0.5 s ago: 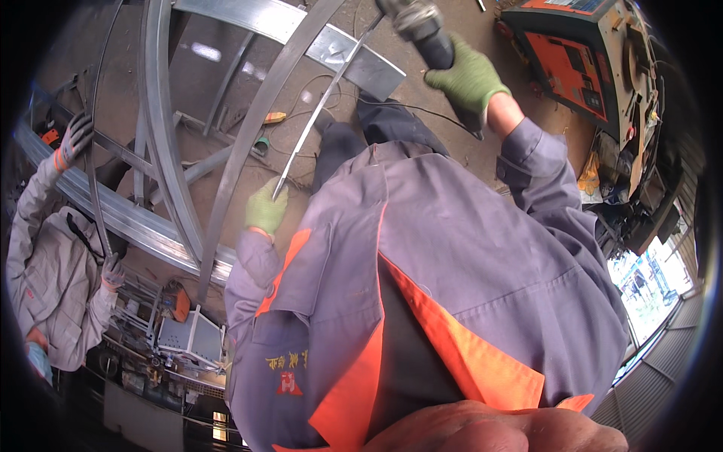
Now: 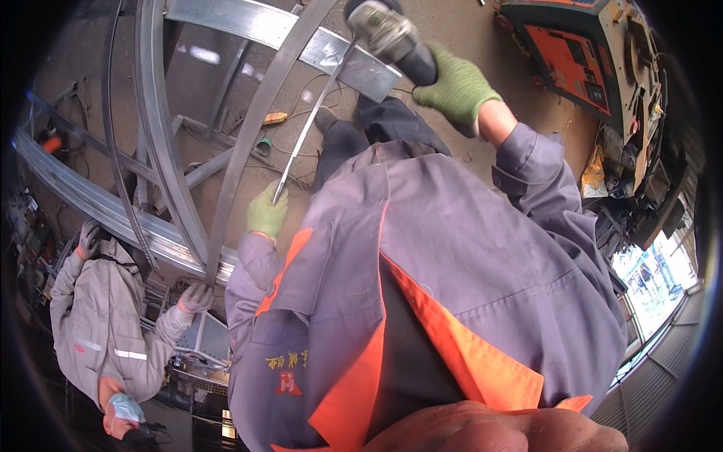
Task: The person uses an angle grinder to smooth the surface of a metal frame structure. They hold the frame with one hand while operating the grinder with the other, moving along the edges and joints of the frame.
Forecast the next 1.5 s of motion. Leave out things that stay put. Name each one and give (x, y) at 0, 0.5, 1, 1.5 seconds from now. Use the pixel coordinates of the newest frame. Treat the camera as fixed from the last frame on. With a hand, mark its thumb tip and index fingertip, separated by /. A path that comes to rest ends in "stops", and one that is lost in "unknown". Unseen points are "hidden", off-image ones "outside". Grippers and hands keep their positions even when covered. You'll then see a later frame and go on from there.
angle grinder: (407, 53) (416, 38) (465, 12) (441, 48)
curved flat metal strip: (315, 112) (316, 107) (311, 82) (294, 81)
left hand: (285, 192)/(281, 183) (284, 194)/(280, 186) (278, 194)/(277, 186) (273, 195)/(262, 187)
right hand: (417, 85)/(425, 48) (426, 70)/(431, 33) (455, 36)/(466, 12) (441, 82)/(438, 51)

